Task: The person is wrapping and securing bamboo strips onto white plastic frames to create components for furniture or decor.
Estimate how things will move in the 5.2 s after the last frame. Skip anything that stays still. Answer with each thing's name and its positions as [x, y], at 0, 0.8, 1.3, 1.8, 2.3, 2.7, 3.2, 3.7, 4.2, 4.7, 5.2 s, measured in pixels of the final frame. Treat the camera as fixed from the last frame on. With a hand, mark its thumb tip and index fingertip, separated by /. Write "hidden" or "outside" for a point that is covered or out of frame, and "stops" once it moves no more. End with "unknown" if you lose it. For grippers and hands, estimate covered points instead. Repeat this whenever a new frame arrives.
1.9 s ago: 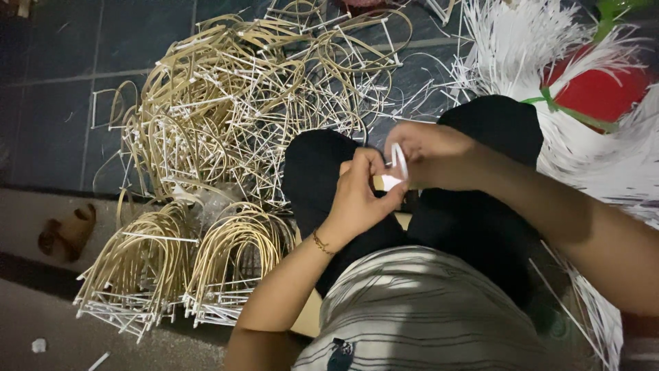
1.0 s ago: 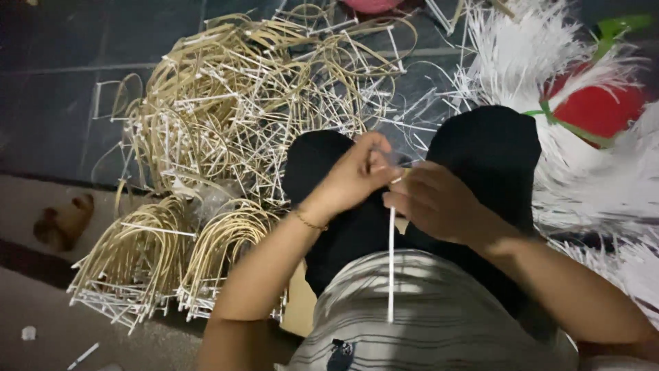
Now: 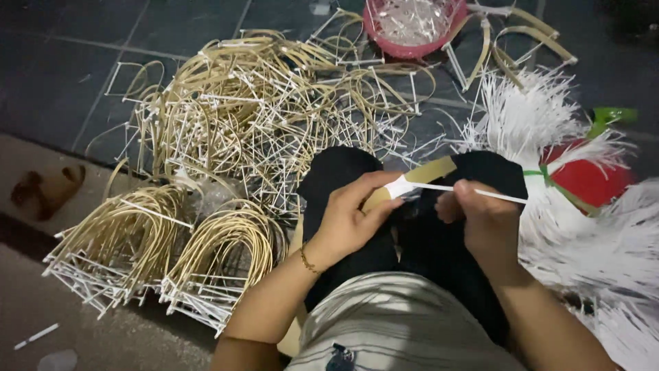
bamboo arch frame with white crossbars: [410, 182] [442, 164] [425, 153] [484, 218] [487, 221] [461, 196] [411, 173] [405, 172] [390, 154] [381, 161] [423, 174]
white plastic binding strip: [453, 190] [383, 124] [421, 175] [404, 193] [392, 199] [392, 197] [394, 199] [397, 200] [400, 202] [432, 186] [425, 212]
left hand: [399, 203]/[397, 175] [368, 172]/[371, 160] [384, 192]/[390, 182] [387, 198]/[389, 188] [386, 195]/[389, 190] [385, 196]/[389, 192] [386, 202]/[389, 196] [386, 202]/[390, 196] [392, 205]/[398, 200] [388, 202]/[393, 197] [401, 208]/[401, 201]
right hand: [463, 186]/[444, 203] [435, 191]/[424, 175] [461, 174]/[457, 170] [400, 209]/[400, 201] [392, 208]/[391, 203] [397, 201]/[393, 205] [412, 199]/[413, 194] [420, 200]/[417, 192] [415, 204]/[411, 195] [480, 175]/[488, 176] [430, 198]/[434, 196]

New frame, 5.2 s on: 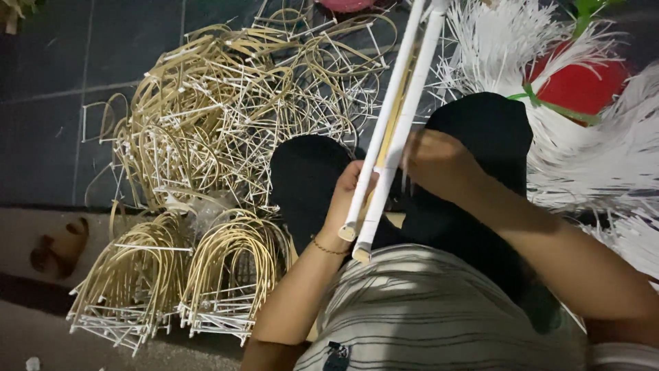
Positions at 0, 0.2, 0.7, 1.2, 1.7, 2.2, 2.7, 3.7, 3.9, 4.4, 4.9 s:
bamboo arch frame with white crossbars: [393, 134] [374, 145] [350, 123] [461, 181] [468, 180] [450, 163] [364, 140] [340, 148] [330, 128] [395, 128] [392, 131]
white plastic binding strip: [405, 173] [394, 184] [394, 153] [399, 161] [393, 171] [391, 174] [387, 180] [396, 185] [391, 181] [408, 183] [408, 144]
left hand: [380, 176]/[379, 169] [396, 191]/[395, 175] [369, 169]/[378, 157] [376, 168]/[385, 171] [377, 169]/[387, 172] [378, 170]/[385, 176] [381, 172]/[392, 177] [389, 172]/[403, 184] [385, 168]/[401, 177] [412, 163]/[421, 175] [394, 158]/[411, 157]
right hand: [406, 158]/[409, 155] [395, 152]/[398, 152] [408, 170]/[400, 166] [391, 183]/[393, 176] [388, 187]/[395, 204] [390, 178]/[383, 190] [408, 174]/[403, 161] [430, 178]/[421, 170] [459, 167]/[459, 163] [458, 180]/[455, 174] [449, 167]/[453, 170]

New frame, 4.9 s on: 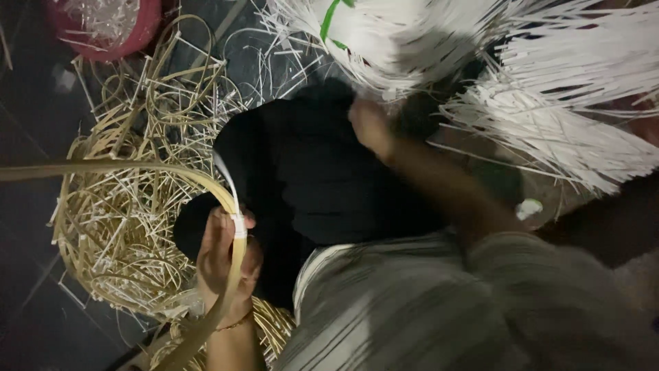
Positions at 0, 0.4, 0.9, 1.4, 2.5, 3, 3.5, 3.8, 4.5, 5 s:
bamboo arch frame with white crossbars: [185, 222] [186, 220] [203, 246] [178, 226] [189, 229] [200, 225] [157, 184] [186, 169] [201, 180] [203, 200]
white plastic binding strip: [231, 193] [253, 177] [303, 185] [298, 160] [302, 154] [300, 195] [295, 131] hidden hidden hidden
green-handled scissors: hidden hidden hidden hidden [442, 187] [359, 197] [498, 170] [475, 167] stops
left hand: [218, 229]/[226, 219] [232, 222]/[244, 204] [280, 206]/[305, 204] [283, 203]/[299, 190] [286, 218]/[298, 218] [290, 214]/[299, 200] [227, 236]/[202, 206] [184, 261]/[188, 249] [202, 250]/[189, 253] [203, 259]/[194, 248]
right hand: [349, 102]/[359, 97] [334, 128]/[325, 124] [289, 165]/[301, 164] [482, 184]/[468, 145] [429, 198]/[426, 149] [402, 199]/[386, 168] [473, 168]/[461, 151] [484, 126]/[487, 120] [484, 116]/[491, 119] [505, 106]/[494, 108]

